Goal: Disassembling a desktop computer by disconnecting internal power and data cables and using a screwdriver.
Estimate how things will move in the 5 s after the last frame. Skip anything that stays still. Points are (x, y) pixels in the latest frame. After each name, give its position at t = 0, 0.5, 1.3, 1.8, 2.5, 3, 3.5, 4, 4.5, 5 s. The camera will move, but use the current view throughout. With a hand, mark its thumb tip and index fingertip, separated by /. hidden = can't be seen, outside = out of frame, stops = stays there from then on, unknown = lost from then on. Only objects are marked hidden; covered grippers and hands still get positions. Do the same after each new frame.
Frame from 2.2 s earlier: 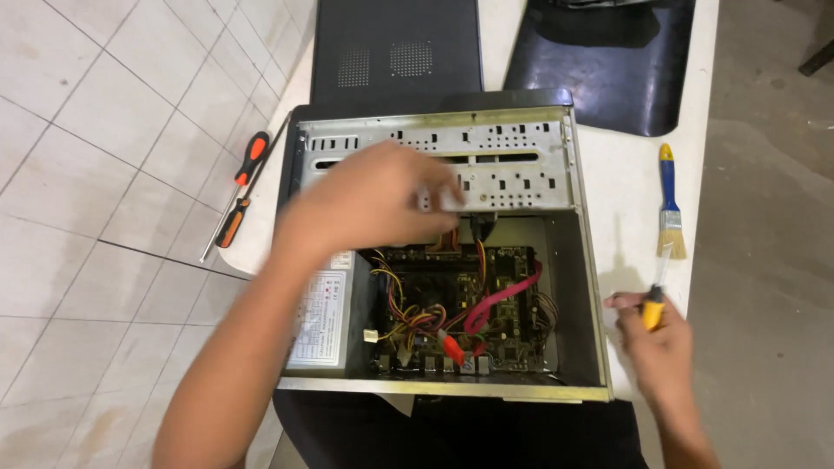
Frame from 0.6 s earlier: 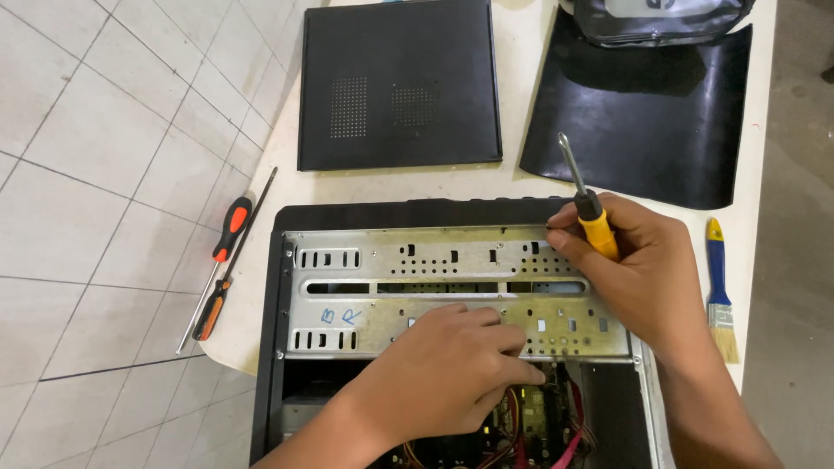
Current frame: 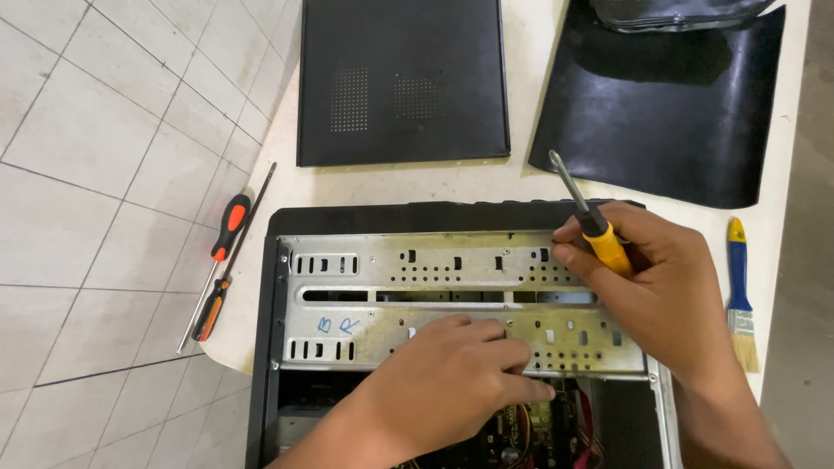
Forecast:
yellow-handled screwdriver: (594, 225) (599, 223) (596, 220) (608, 199) (600, 207) (596, 206) (764, 330) (646, 330) (665, 344) (662, 345)
left hand: (512, 380)/(553, 394) (522, 383)/(542, 392) (530, 407)/(542, 300) (490, 394)/(544, 299) (517, 421)/(556, 304) (513, 417)/(554, 301) (503, 412)/(558, 308) (491, 392)/(559, 317) (505, 431)/(550, 315) outside/(308, 444)
right hand: (558, 251)/(559, 247) (561, 251)/(562, 244) (559, 246)/(558, 240) (571, 230)/(567, 212) (570, 237)/(567, 233) (569, 238)/(565, 231) (709, 318)/(705, 318) (635, 325)/(640, 314) (642, 330)/(683, 315) (661, 359)/(661, 325)

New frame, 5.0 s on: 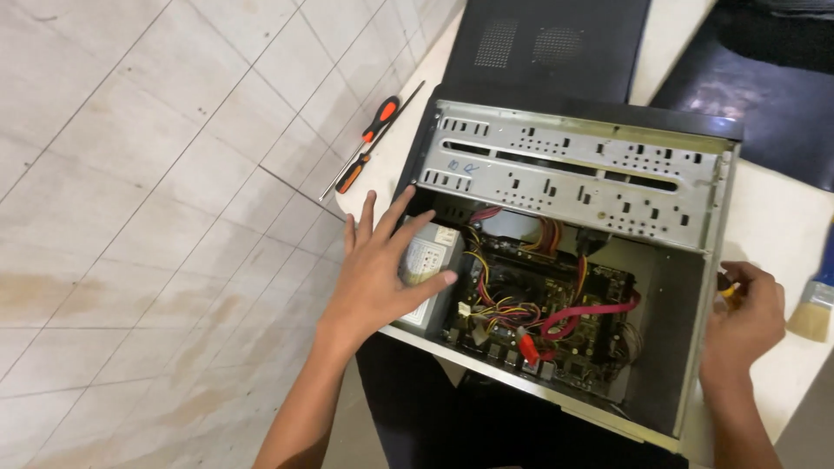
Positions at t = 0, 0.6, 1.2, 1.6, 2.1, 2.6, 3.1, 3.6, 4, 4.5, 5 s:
yellow-handled screwdriver: (727, 287) (727, 291) hidden hidden hidden hidden outside outside (476, 442) (446, 399) (422, 400)
left hand: (455, 277)/(433, 213) (454, 270)/(434, 222) (441, 251)/(431, 210) (361, 302)/(381, 290) (398, 341)/(393, 322) (395, 348)/(387, 325) (364, 364)/(315, 320) (488, 241)/(449, 218) (489, 255)/(442, 243) (498, 234)/(459, 221) (493, 236)/(447, 230)
right hand: (722, 300)/(732, 268) (714, 277)/(724, 268) (723, 288)/(720, 262) (719, 284)/(730, 299) unknown

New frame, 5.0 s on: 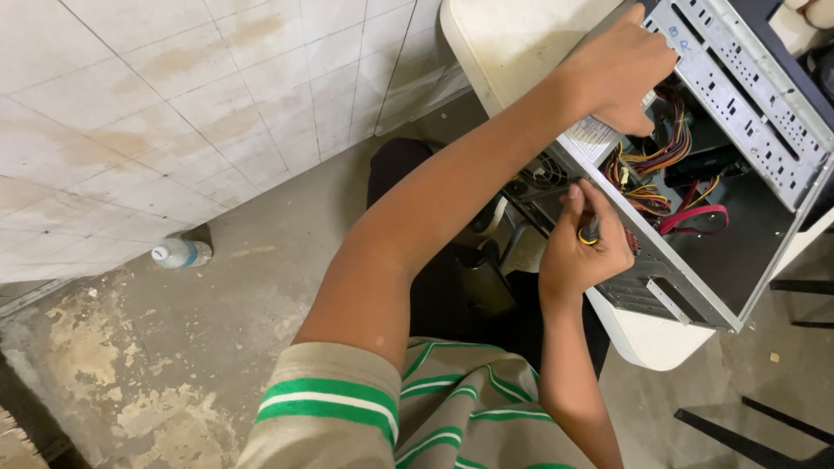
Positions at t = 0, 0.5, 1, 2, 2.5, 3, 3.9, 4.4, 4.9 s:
yellow-handled screwdriver: (589, 233) (592, 233) (585, 232) (582, 226) (575, 222) (576, 222) (589, 221) stops
right hand: (583, 190)/(582, 183) (581, 185)/(586, 183) (578, 187)/(581, 184) (583, 187)/(586, 184) (585, 188)/(579, 186) (587, 189)/(584, 185) (589, 184)/(637, 171) (590, 184)/(610, 170) (588, 185)/(608, 171)

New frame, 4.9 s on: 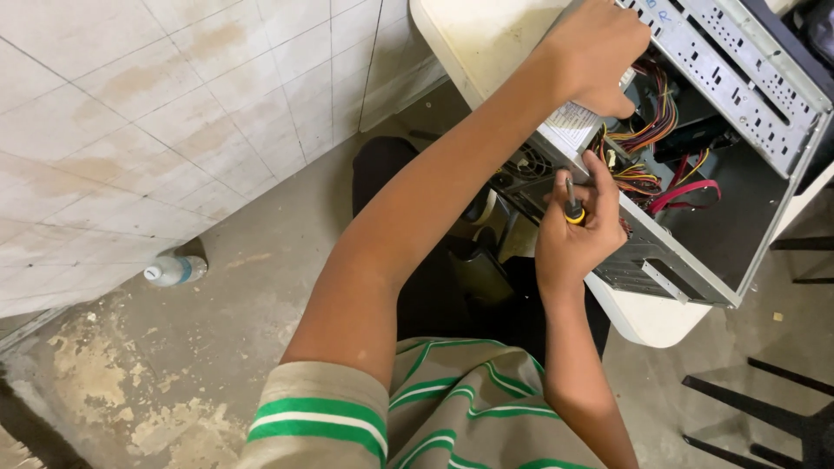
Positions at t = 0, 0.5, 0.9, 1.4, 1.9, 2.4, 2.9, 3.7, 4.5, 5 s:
left hand: (631, 105)/(603, 77) (628, 101)/(601, 75) (631, 104)/(600, 80) (631, 103)/(600, 76) (626, 106)/(606, 70) (627, 106)/(603, 70) (624, 108)/(599, 71) (617, 102)/(598, 64) (625, 104)/(602, 68) (549, 165)/(551, 154)
right hand: (567, 174)/(586, 158) (568, 169)/(590, 158) (572, 177)/(569, 178) (573, 192)/(560, 166) (570, 178)/(568, 176) (568, 179)/(571, 174) (560, 177)/(570, 174) (563, 173)/(570, 168) (567, 169)/(572, 170) (560, 164)/(596, 153)

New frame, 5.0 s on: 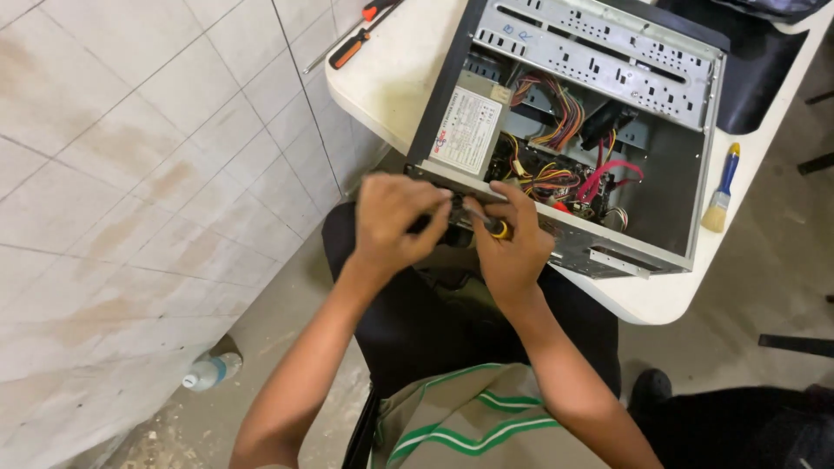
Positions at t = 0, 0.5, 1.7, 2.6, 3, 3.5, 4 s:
yellow-handled screwdriver: (495, 227) (598, 294) (773, 325) (670, 228) (671, 231) (672, 231) (690, 227)
bundle of multicolored power cables: (547, 180) (547, 180) (547, 180) (547, 180) (547, 180) (571, 193) (561, 214)
left hand: (452, 205)/(448, 196) (478, 199)/(476, 190) (694, 263)/(641, 275) (610, 133)/(590, 150) (630, 139)/(591, 147) (631, 193)/(628, 201) (630, 211)/(616, 215)
right hand: (470, 198)/(492, 182) (575, 258)/(596, 249) (741, 281)/(740, 278) (655, 221)/(670, 218) (659, 224)/(677, 217) (660, 227)/(671, 224) (683, 217)/(683, 217)

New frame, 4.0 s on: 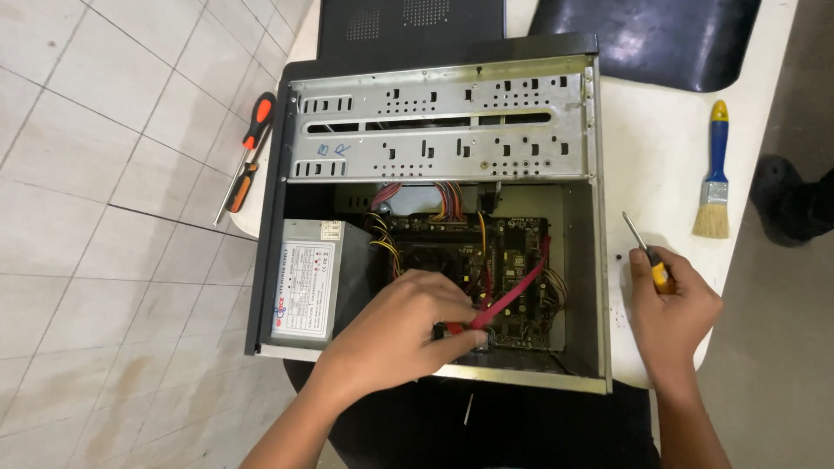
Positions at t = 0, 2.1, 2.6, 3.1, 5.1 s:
yellow-handled screwdriver: (654, 261) hidden hidden (656, 262) (619, 252)
bundle of multicolored power cables: (450, 328) (372, 247) (391, 261) (392, 291) (392, 298)
left hand: (490, 342)/(485, 340) (360, 233)/(340, 203) (344, 247)/(338, 208) (370, 250)/(371, 230) (371, 287)/(375, 277)

